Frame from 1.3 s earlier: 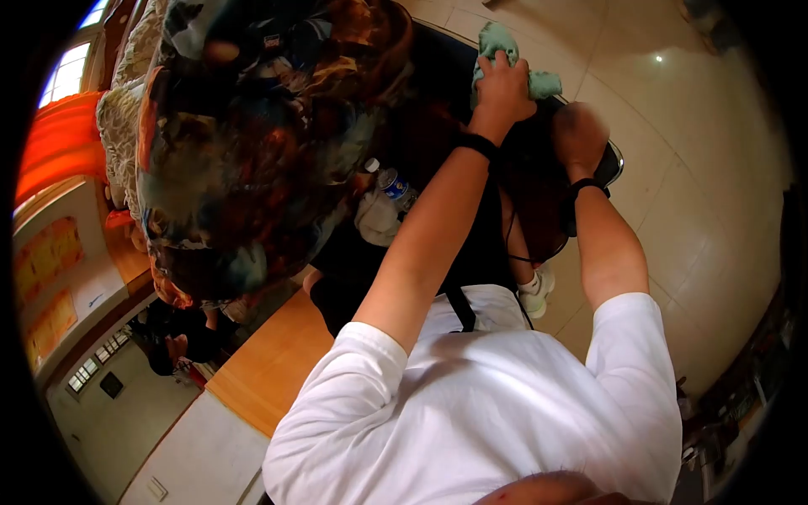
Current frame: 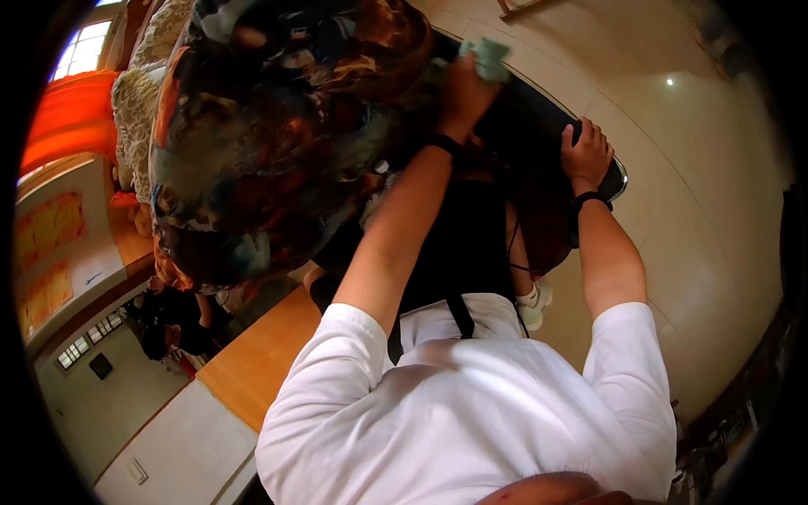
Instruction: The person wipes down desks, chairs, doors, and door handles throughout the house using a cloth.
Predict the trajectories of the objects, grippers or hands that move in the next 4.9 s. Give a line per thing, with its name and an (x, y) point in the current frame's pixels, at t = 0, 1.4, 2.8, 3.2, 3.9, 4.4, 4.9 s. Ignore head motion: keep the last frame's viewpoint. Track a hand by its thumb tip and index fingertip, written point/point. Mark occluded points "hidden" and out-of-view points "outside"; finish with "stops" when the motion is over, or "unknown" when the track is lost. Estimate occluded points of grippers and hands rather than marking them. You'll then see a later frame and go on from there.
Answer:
green cleaning cloth: (485, 59) (549, 91) (479, 133) (492, 89) (530, 119) (581, 146) (528, 120)
left hand: (508, 86)/(490, 61) (564, 125)/(549, 96) (488, 159)/(486, 138) (193, 180)/(165, 167) (191, 167)/(161, 164) (219, 186)/(186, 179) (269, 166)/(214, 155)
right hand: (571, 126)/(583, 119) (568, 128)/(581, 123) (467, 115)/(475, 103) (488, 85)/(507, 63) (517, 94)/(527, 71) (590, 136)/(590, 113) (517, 93)/(522, 71)

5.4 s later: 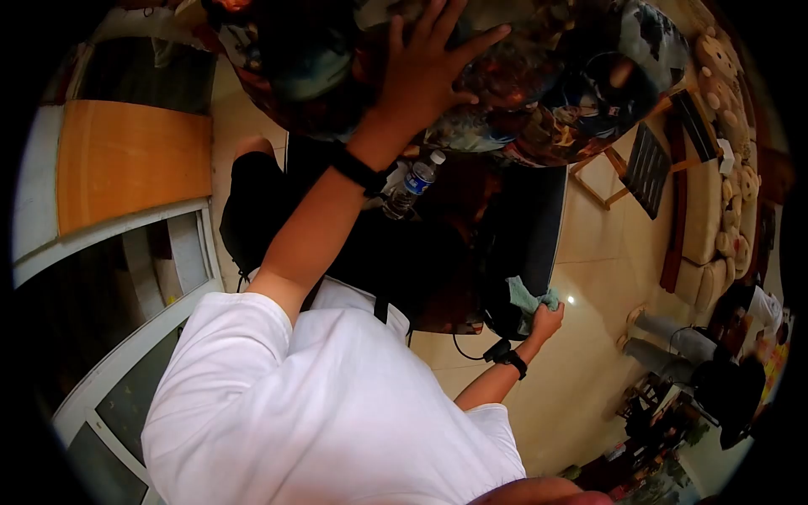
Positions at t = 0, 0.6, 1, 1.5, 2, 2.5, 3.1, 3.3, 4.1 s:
green cleaning cloth: (530, 300) (514, 244) (244, 128) outside outside outside outside outside outside
left hand: (474, 98)/(504, 29) (385, 257)/(420, 185) (273, 151)/(249, 109) outside outside outside (250, 8)/(265, 6) (279, 54)/(284, 45) outside
right hand: (546, 301)/(556, 296) (531, 247)/(547, 235) (227, 179)/(241, 104) outside (320, 4)/outside (300, 53)/(326, 24) outside outside outside

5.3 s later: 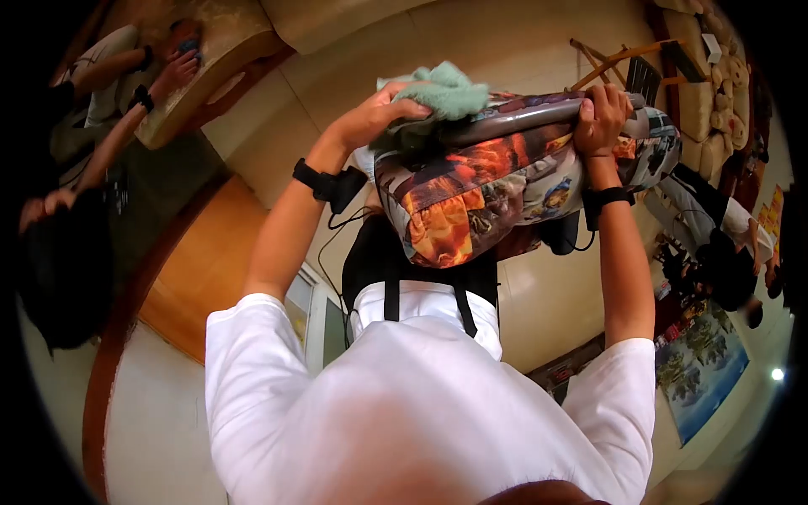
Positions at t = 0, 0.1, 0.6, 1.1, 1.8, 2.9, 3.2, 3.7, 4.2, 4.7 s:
green cleaning cloth: (442, 93) (468, 93) (483, 100) (536, 107) (505, 126) (417, 272) (424, 321) (431, 281) (365, 229) (414, 241)
left hand: (425, 112)/(443, 101) (458, 125)/(476, 109) (475, 135)/(477, 115) (528, 157)/(567, 130) (514, 147)/(523, 111) (402, 280)/(402, 270) (421, 326)/(432, 318) (398, 280)/(415, 279) (359, 237)/(366, 215) (411, 246)/(409, 220)
right hand: (584, 99)/(588, 94) (584, 99)/(589, 94) (586, 100)/(593, 96) (582, 101)/(593, 99) (589, 102)/(596, 100) (512, 221)/(546, 202) (420, 301)/(423, 277) (443, 288)/(457, 276) (400, 224)/(412, 213) (432, 275)/(437, 268)

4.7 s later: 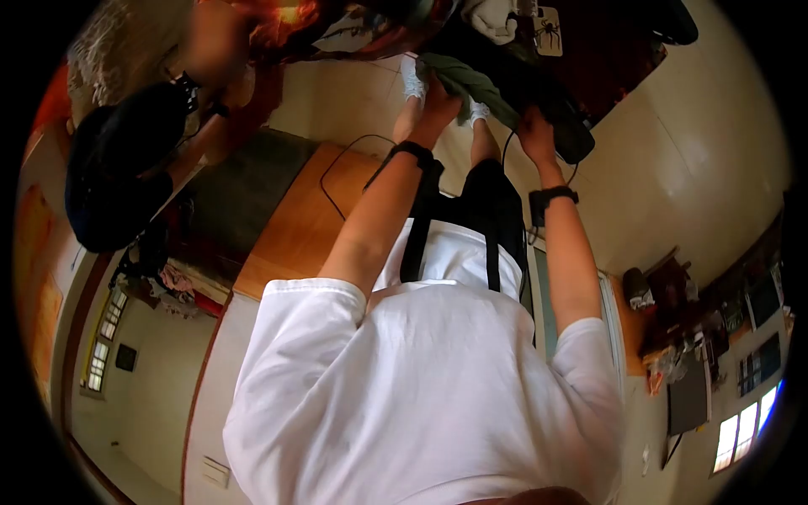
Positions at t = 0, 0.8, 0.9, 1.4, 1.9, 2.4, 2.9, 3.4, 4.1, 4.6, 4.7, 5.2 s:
green cleaning cloth: (467, 86) (444, 84) (469, 97) (441, 84) (457, 89) (432, 76) (444, 84) (463, 98) (285, 68) (224, 60) (229, 48) (217, 50)
left hand: (464, 92)/(445, 67) (456, 79)/(440, 71) (480, 96)/(466, 81) (408, 67)/(417, 60) (437, 78)/(452, 79) (411, 62)/(419, 60) (454, 80)/(457, 79) (455, 83)/(454, 79) (283, 74)/(282, 61) (263, 70)/(239, 42) (272, 76)/(246, 49) (239, 92)/(232, 54)
right hand: (523, 120)/(525, 108) (529, 146)/(528, 122) (532, 153)/(535, 130) (535, 144)/(551, 137) (524, 122)/(545, 110) (535, 115)/(545, 116) (535, 112)/(548, 111) (531, 112)/(544, 107) (526, 108)/(533, 94) (316, 84)/(288, 39) (335, 102)/(308, 46) (274, 90)/(279, 70)

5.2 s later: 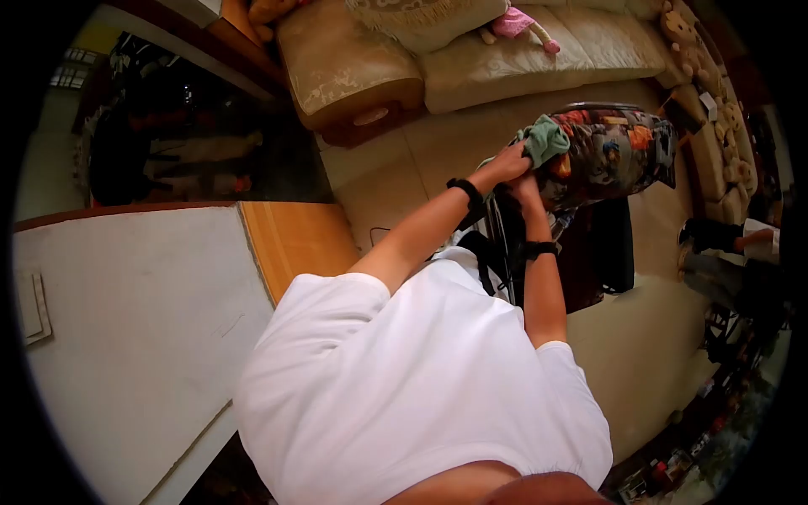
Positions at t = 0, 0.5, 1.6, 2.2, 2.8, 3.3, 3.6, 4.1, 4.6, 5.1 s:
green cleaning cloth: (543, 140) (475, 104) (219, 78) (182, 62) (144, 28) (129, 23) (139, 24) (131, 47) (102, 125) (91, 205)
left hand: (529, 158)/(531, 143) (452, 98)/(447, 84) (232, 89)/(229, 84) (191, 90)/(196, 95) (143, 48)/(141, 50) (127, 36)/(127, 32) (135, 39)/(138, 31) (123, 59)/(128, 51) (93, 132)/(93, 128) (82, 203)/(82, 202)
right hand: (507, 167)/(507, 161) (453, 136)/(454, 132) (206, 70)/(200, 71) (166, 37)/(171, 37) (147, 29)/(147, 22) (132, 28)/(134, 20) (146, 30)/(142, 21) (136, 49)/(142, 42) (106, 121)/(112, 119) (101, 199)/(101, 204)

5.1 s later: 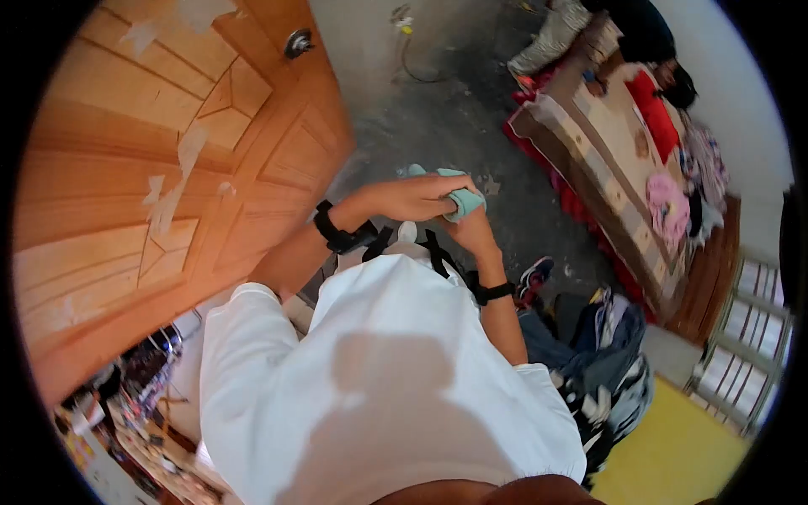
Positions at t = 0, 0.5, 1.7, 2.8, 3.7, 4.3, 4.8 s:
green cleaning cloth: (454, 196) (377, 91) (328, 12) (428, 143) (381, 13) outside outside
wooden door with metal knob: (189, 158) (189, 158) (221, 110) (364, 212) (293, 65) (301, 77) (280, 185)
left hand: (455, 209)/(472, 204) (303, 75)/(296, 66) (334, 49)/(330, 52) (455, 181)/(423, 195) (444, 35)/(416, 43) (409, 30)/(382, 30) (460, 243)/(433, 240)
right hand: (435, 215)/(441, 199) (385, 112)/(388, 100) (329, 13)/(323, 30) (440, 145)/(400, 155) (395, 48)/(375, 53) (352, 14)/(327, 13) outside

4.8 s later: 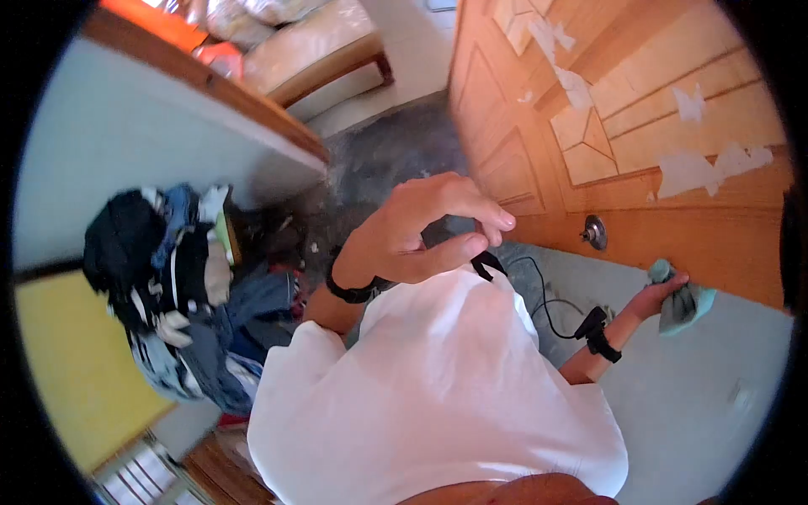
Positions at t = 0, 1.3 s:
green cleaning cloth: (679, 298) (625, 282)
left hand: (489, 237)/(509, 214) (607, 204)/(621, 205)
right hand: (685, 275)/(696, 274) (628, 256)/(636, 268)

